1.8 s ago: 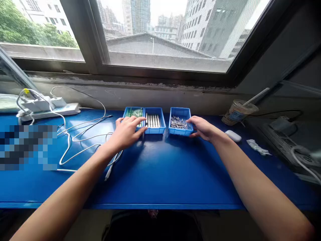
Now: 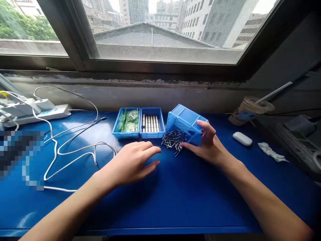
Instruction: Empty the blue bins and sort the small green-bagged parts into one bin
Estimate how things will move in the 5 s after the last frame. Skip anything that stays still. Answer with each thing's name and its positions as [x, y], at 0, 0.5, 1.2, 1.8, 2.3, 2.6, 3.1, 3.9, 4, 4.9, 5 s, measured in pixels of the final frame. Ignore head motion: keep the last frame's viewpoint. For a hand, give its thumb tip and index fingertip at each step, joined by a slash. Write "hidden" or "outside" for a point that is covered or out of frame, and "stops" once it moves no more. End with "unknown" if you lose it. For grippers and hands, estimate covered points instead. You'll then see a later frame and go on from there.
blue plastic bin: [187, 125] [186, 127] [201, 121] [201, 126] stops
blue plastic bin: [152, 123] [152, 123] [152, 123] [152, 122] [155, 117] [156, 113] [157, 111] [160, 121] stops
left hand: [157, 161]/[160, 153] [168, 188]/[172, 155] [128, 122]/[126, 121] [161, 155]/[157, 143] [172, 166]/[162, 143] [170, 161]/[161, 140] [190, 158]/[176, 136] [182, 180]/[177, 153] stops
right hand: [183, 144]/[192, 126] [185, 143]/[191, 128] [209, 114]/[209, 117] [163, 115]/[165, 114] [162, 116]/[161, 115] [163, 112]/[165, 109] [165, 110]/[166, 108] [170, 120]/[173, 121] [171, 121]/[174, 123] [171, 122]/[175, 125] [171, 122]/[175, 126]

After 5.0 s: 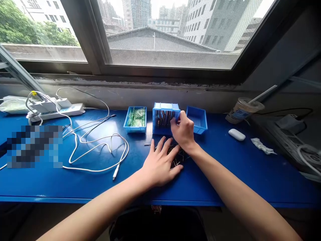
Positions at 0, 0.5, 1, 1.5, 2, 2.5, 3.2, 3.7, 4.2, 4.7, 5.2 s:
blue plastic bin: [166, 118] [166, 118] [166, 118] [167, 119] [169, 107] [162, 117] [167, 119] stops
blue plastic bin: [136, 118] [136, 118] [136, 118] [136, 118] [136, 118] [136, 118] [135, 110] [182, 108] [184, 114] [186, 121] [203, 123]
left hand: [182, 167]/[180, 146] [183, 167]/[179, 147] [183, 167]/[179, 147] [181, 167]/[178, 145] [179, 150]/[168, 133] [176, 151]/[166, 137] [174, 155]/[167, 141] [174, 156]/[167, 141] [176, 158]/[168, 133] [175, 159]/[165, 131] [177, 164]/[169, 133]
right hand: [174, 119]/[177, 121] [175, 119]/[178, 122] [176, 119]/[176, 121] [177, 120]/[175, 116] [180, 106]/[179, 105] [166, 114]/[169, 115] [143, 99]/[142, 99] [197, 90]/[199, 96] unknown

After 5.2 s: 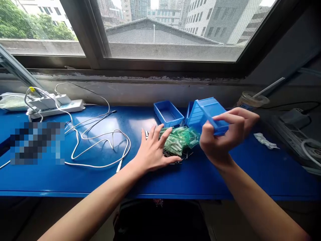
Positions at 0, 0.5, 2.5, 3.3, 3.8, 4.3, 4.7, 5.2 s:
blue plastic bin: [208, 117] [218, 120] [223, 124] [231, 124] [236, 115] [167, 93] [135, 113] [148, 111]
left hand: [179, 159]/[171, 128] [184, 170]/[195, 155] unknown
right hand: [209, 123]/[214, 123] [223, 125]/[230, 124] [232, 129]/[235, 129] [244, 131]/[244, 128] [251, 126]/[254, 121] unknown

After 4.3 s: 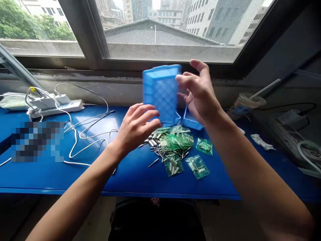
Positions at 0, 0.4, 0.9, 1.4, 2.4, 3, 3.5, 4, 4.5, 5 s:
blue plastic bin: [192, 119] [189, 115] [189, 109] stops
blue plastic bin: [161, 94] [133, 113] [145, 112] [147, 108] stops
thin metal pin: [153, 163] [153, 163] [153, 163] [153, 163] [136, 170] [159, 121] [168, 116] [193, 109] [189, 111] [199, 116]
left hand: [158, 123]/[156, 123] [142, 123]/[143, 118] [150, 122]/[150, 121] [146, 120]/[144, 113] [131, 174]/[133, 176] [164, 127]/[153, 115] [159, 120]/[157, 117] [157, 124]/[159, 121] [157, 127]/[158, 116] [155, 123]/[157, 116]

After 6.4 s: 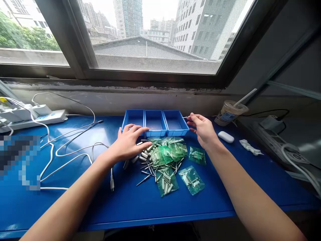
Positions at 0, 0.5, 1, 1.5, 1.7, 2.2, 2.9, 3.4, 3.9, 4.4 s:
thin metal pin: [187, 117] [185, 125] [178, 120] [181, 121] [181, 120] hidden hidden hidden hidden hidden
small green bag of metal parts: hidden hidden hidden hidden hidden hidden [166, 149] [159, 137] [154, 135] [150, 134]
left hand: [151, 142]/[149, 131] [145, 133]/[143, 123] [143, 132]/[142, 123] [142, 131]/[141, 122] [141, 131]/[140, 121] [141, 129]/[141, 121] [144, 131]/[145, 124] [159, 146]/[158, 134] [159, 142]/[155, 142] [159, 143]/[156, 145]
right hand: [188, 111]/[189, 118] [182, 116]/[192, 127] [182, 117]/[183, 124] [184, 118]/[188, 125] [185, 115]/[186, 123] [163, 166]/[158, 144] [167, 158]/[168, 159] [166, 133]/[169, 133] [154, 144]/[155, 141] [154, 149]/[153, 142]

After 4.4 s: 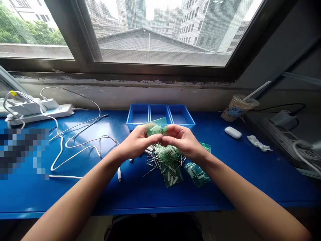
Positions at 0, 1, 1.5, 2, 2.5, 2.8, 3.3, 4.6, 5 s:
small green bag of metal parts: [157, 127] [155, 128] [157, 131] [159, 129] [159, 131] [158, 131] [156, 134] [135, 114] [142, 115]
left hand: [167, 136]/[162, 139] [163, 139]/[160, 137] [160, 139]/[158, 141] [162, 138]/[158, 138] [164, 139]/[162, 119] [160, 136]/[161, 125] [162, 139]/[156, 131] [137, 114]/[139, 110] [143, 121]/[139, 118]
right hand: [161, 142]/[160, 135] [160, 141]/[162, 138] [158, 143]/[162, 141] [159, 142]/[162, 142] [162, 141]/[166, 144] [160, 140]/[168, 143] [159, 141]/[165, 146] [164, 138]/[164, 137] [165, 136]/[162, 133]

